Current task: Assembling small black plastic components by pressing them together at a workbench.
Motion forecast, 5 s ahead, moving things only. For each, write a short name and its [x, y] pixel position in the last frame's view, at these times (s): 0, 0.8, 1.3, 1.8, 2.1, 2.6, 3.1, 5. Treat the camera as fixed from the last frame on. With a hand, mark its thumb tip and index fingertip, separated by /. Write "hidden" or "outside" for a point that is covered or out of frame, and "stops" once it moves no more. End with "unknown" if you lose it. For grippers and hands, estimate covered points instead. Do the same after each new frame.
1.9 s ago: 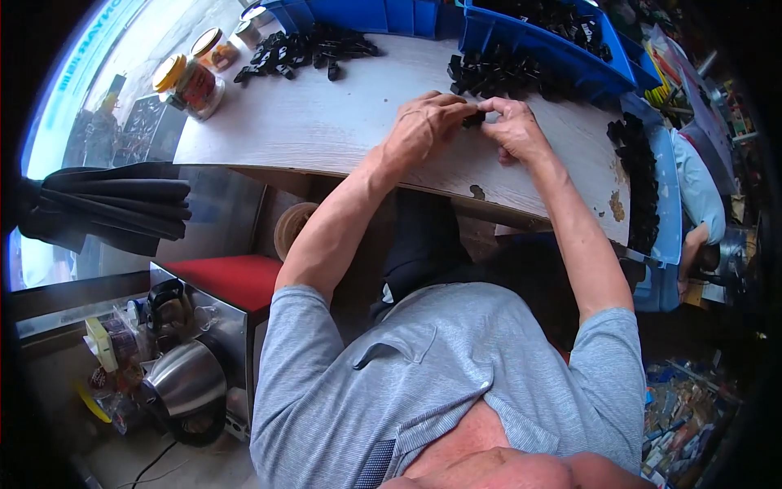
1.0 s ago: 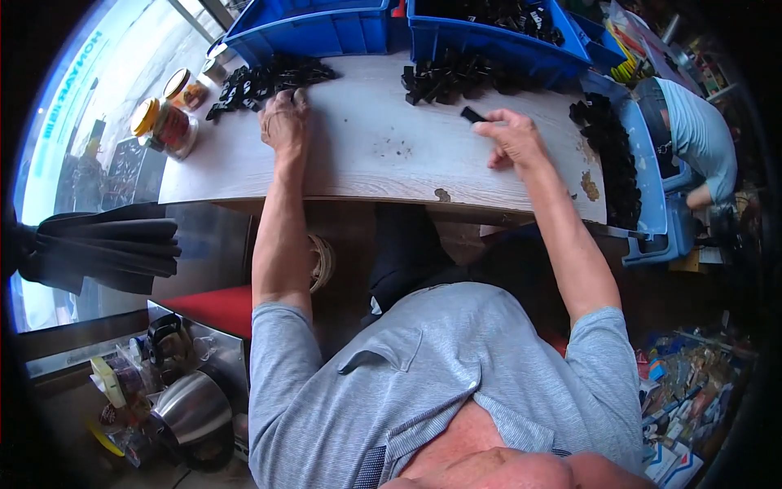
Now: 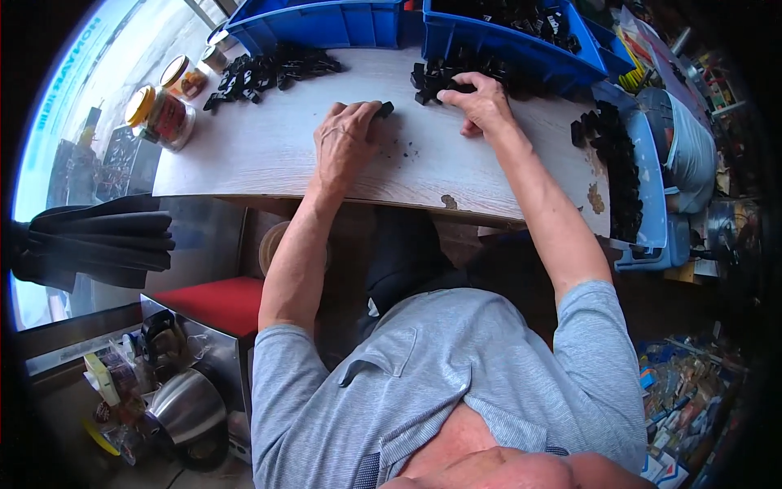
small black plastic insert: [384, 110] [397, 113] [450, 124] [451, 128] hidden hidden hidden hidden
black plastic housing: [462, 88] [446, 127] [457, 126] [456, 129] [461, 129] [464, 130] [482, 122] hidden
left hand: [375, 121]/[377, 104] [389, 123]/[392, 107] [434, 132]/[444, 117] [435, 136]/[450, 118] [434, 137]/[462, 118] [440, 144]/[456, 125] [288, 80]/[298, 58] [462, 112]/[462, 99]
right hand: [439, 94]/[454, 80] [458, 122]/[466, 123] [458, 136]/[457, 119] [459, 138]/[456, 124] [461, 138]/[455, 125] [458, 140]/[455, 128] [487, 130]/[492, 125] [474, 120]/[477, 123]

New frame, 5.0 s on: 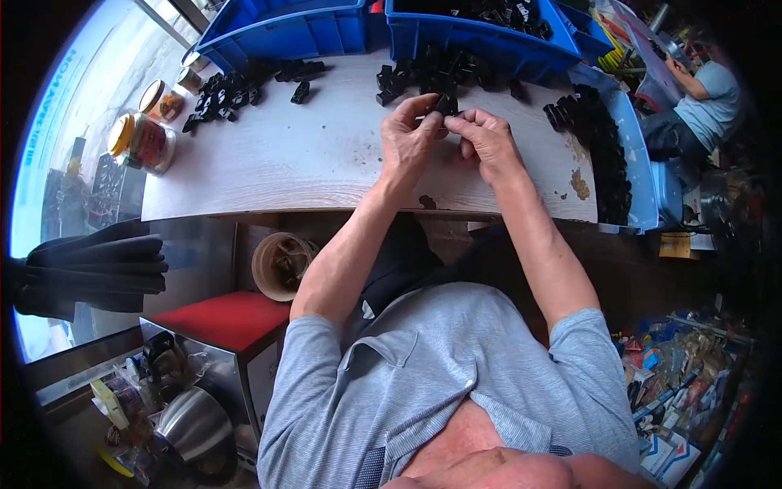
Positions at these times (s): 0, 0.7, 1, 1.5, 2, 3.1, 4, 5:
small black plastic insert: [440, 105] [439, 127] hidden hidden hidden hidden hidden hidden
black plastic housing: [450, 108] [443, 126] [442, 126] [444, 127] [434, 128] hidden hidden hidden
small black plastic insert: [301, 92] [301, 92] [301, 92] [301, 92] hidden [403, 128] [487, 142] hidden
black plastic housing: [518, 89] [518, 89] [518, 89] [518, 89] [518, 89] [517, 90] [493, 142] hidden
bunch of assembled black plastic parts: [568, 114] [568, 114] [568, 114] [568, 114] [568, 114] [568, 114] [568, 114] [599, 113]
left hand: [437, 111]/[437, 97] [419, 140]/[439, 119] [416, 146]/[436, 123] [423, 146]/[440, 120] [359, 102]/[346, 81] [389, 141]/[395, 120] [463, 147]/[488, 132] [451, 138]/[457, 117]
right hand: [450, 118]/[453, 120] [440, 137]/[436, 121] [438, 135]/[433, 120] [440, 136]/[436, 123] [442, 138]/[449, 127] [510, 97]/[521, 93] [485, 149]/[481, 137] [578, 112]/[581, 119]

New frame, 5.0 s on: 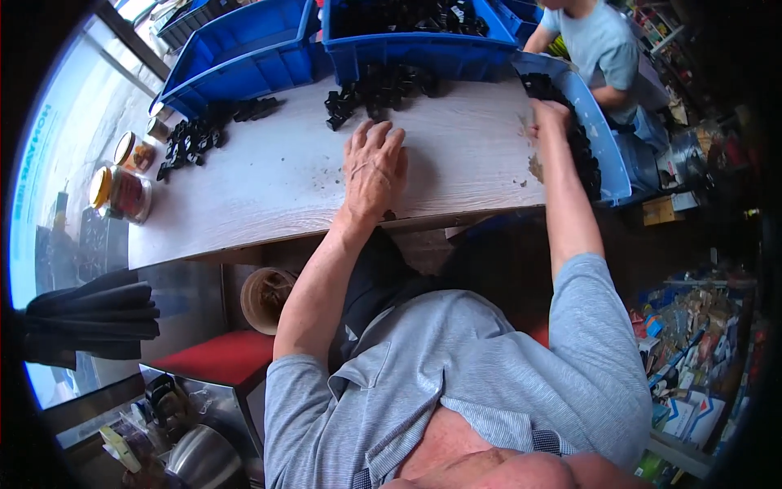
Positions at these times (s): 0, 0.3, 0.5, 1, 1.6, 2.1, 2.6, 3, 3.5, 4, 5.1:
small black plastic insert: hidden hidden hidden hidden hidden [295, 128] [296, 133] [316, 137] [341, 149] [340, 138] [418, 152]
black plastic housing: hidden hidden hidden hidden [437, 86] [447, 117] [450, 115] [437, 122] [419, 139] [410, 142] [425, 149]
left hand: [402, 149]/[404, 128] [404, 146]/[404, 129] [331, 122]/[333, 105] [282, 128]/[281, 113] [299, 148]/[304, 121] [291, 146]/[292, 124] [292, 143]/[291, 128] [321, 147]/[319, 136] [334, 158]/[330, 147] [339, 146]/[335, 139] [400, 163]/[425, 140]
right hand: [527, 99]/[532, 106] [532, 98]/[535, 103] [504, 107]/[507, 108] [455, 107]/[460, 107] [424, 91]/[437, 88] [450, 116]/[451, 111] [446, 125]/[453, 112] [438, 131]/[446, 125] [418, 150]/[428, 139] [411, 151]/[418, 142] [421, 160]/[414, 149]

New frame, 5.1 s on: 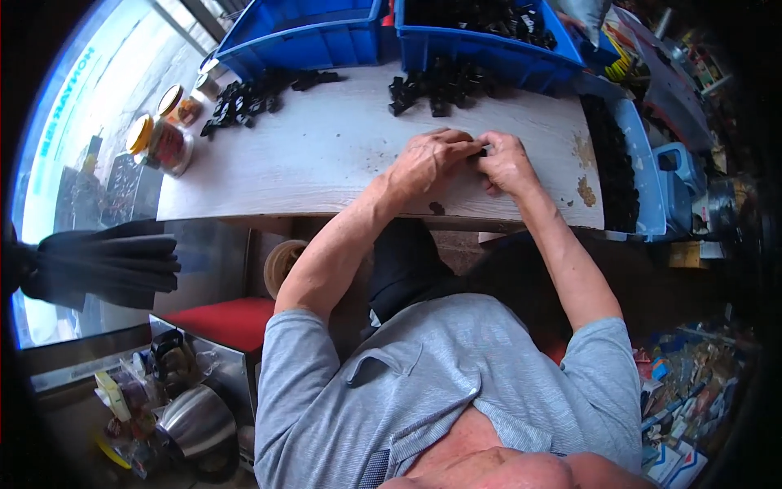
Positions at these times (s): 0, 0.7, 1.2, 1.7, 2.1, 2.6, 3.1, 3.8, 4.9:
black plastic housing: [481, 152] [471, 151] [469, 146] [538, 122] hidden hidden hidden hidden hidden
small black plastic insert: hidden hidden hidden [350, 89] [364, 101] [369, 103] [368, 110] [421, 127] [475, 145]
black plastic housing: hidden hidden hidden hidden hidden [492, 92] [493, 122] [477, 134] [481, 146]
left hand: [455, 160]/[483, 142] [444, 171]/[471, 142] [390, 109]/[396, 88] [358, 104]/[357, 95] [362, 125]/[373, 106] [367, 115]/[369, 99] [359, 113]/[357, 108] [411, 137]/[419, 120] [456, 158]/[479, 136]
right hand: [475, 161]/[470, 149] [466, 158]/[458, 145] [469, 156]/[473, 147] [537, 128]/[541, 128] [523, 107]/[529, 109] [486, 90]/[494, 98] [494, 124]/[503, 119] [481, 144]/[484, 133] [475, 154]/[471, 142]

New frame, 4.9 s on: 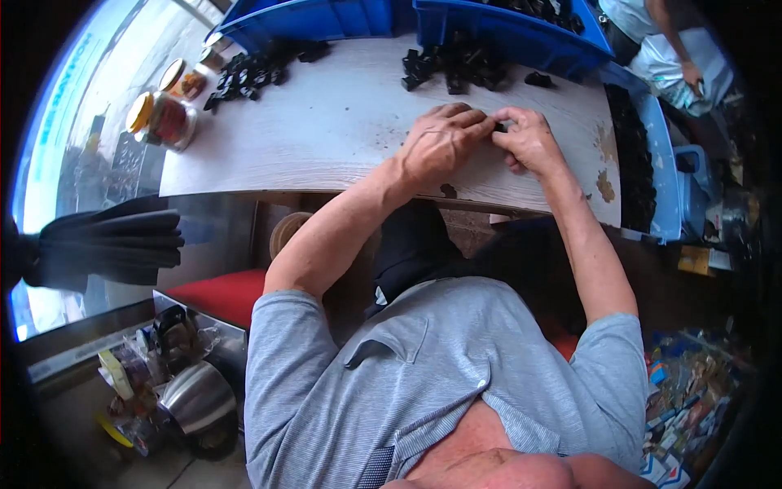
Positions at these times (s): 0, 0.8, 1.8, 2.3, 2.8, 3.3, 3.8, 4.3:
small black plastic insert: hidden [356, 66] [397, 85] [466, 94] [468, 104] [477, 118] [487, 124] hidden
black plastic housing: [539, 81] [539, 81] [535, 100] [480, 98] [478, 107] [483, 121] [494, 125] [493, 127]
left hand: [473, 137]/[499, 117] [347, 79]/[354, 63] [389, 98]/[387, 82] [465, 105]/[465, 89] [457, 109]/[464, 90] [459, 124]/[478, 106] [471, 132]/[487, 113] [468, 140]/[490, 115]
right hand: [493, 135]/[489, 122] [594, 108]/[601, 107] [530, 102]/[536, 104] [477, 110]/[478, 110] [468, 118]/[474, 127] [480, 130]/[486, 135] [493, 135]/[485, 115] [489, 137]/[484, 120]

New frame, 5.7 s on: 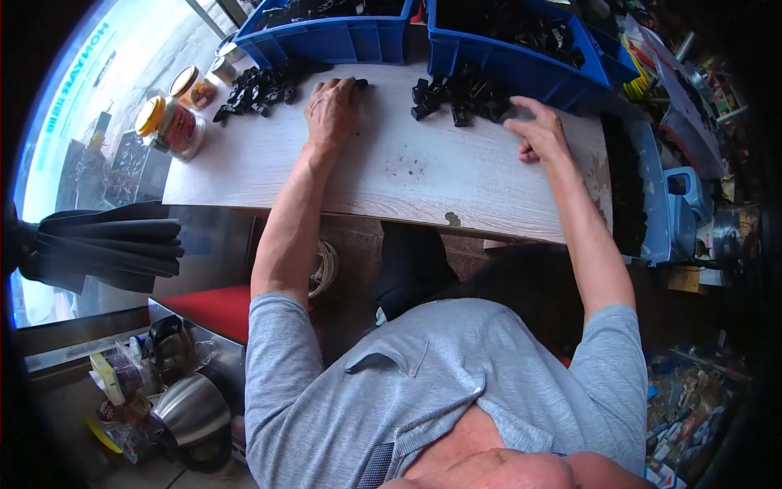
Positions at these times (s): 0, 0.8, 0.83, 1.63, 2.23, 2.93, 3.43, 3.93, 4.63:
small black plastic insert: [359, 84] [368, 91] [369, 91] [487, 145] hidden hidden hidden hidden hidden
black plastic housing: hidden [493, 122] [492, 121] [493, 145] [496, 149] [489, 147] [487, 142] [521, 127] hidden
small black plastic insert: hidden hidden hidden hidden hidden hidden [296, 118] [296, 118] [340, 121]
left hand: [353, 89]/[352, 80] [360, 108]/[362, 88] [360, 108]/[362, 89] [472, 148]/[487, 136] [475, 158]/[493, 141] [302, 79]/[276, 65] [282, 99]/[271, 86] [311, 110]/[304, 98] [335, 134]/[335, 113]
right hand: [508, 121]/[513, 101] [499, 122]/[504, 121] [498, 123]/[505, 121] [492, 156]/[487, 141] [493, 156]/[489, 145] [490, 157]/[495, 148] [488, 152]/[497, 144] [525, 135]/[530, 135] [519, 105]/[523, 113]

